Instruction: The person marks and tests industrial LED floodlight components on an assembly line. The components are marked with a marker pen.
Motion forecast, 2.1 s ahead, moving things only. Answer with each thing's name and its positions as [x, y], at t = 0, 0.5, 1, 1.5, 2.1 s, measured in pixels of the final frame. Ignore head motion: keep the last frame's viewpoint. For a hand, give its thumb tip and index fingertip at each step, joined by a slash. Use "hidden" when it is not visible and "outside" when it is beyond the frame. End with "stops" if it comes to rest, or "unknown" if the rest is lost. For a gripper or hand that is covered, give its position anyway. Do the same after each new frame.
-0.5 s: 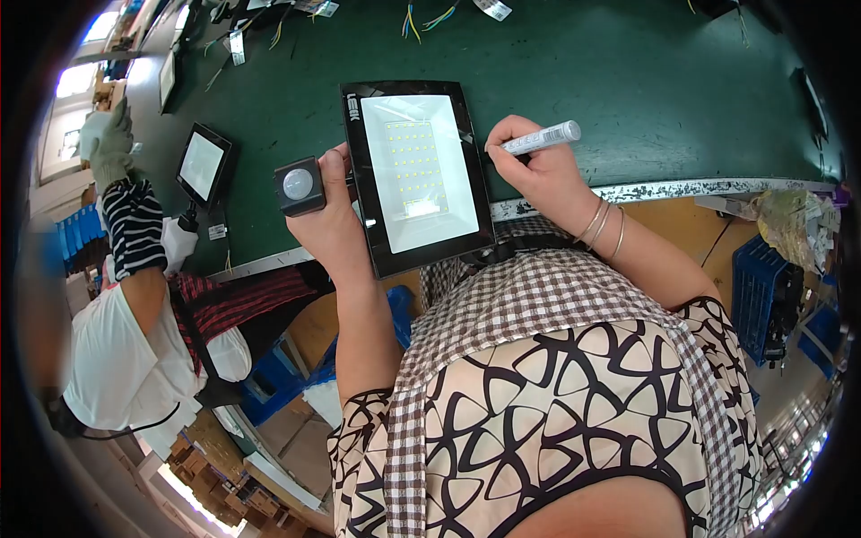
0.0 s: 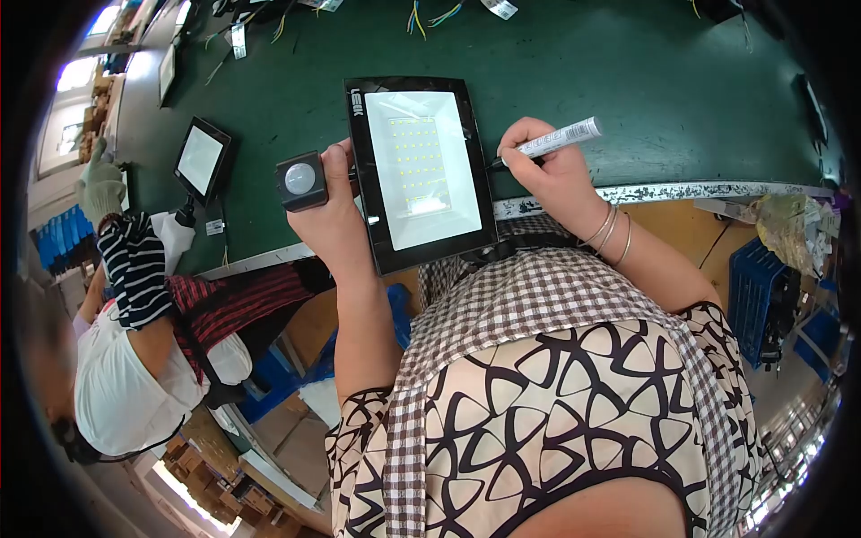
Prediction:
silver marker pen: [550, 143] [545, 115] [533, 83] [529, 71] [520, 54]
right hand: [505, 154]/[506, 156] [499, 131]/[502, 135] [490, 100]/[493, 105] [488, 90]/[490, 96] [481, 70]/[482, 76]

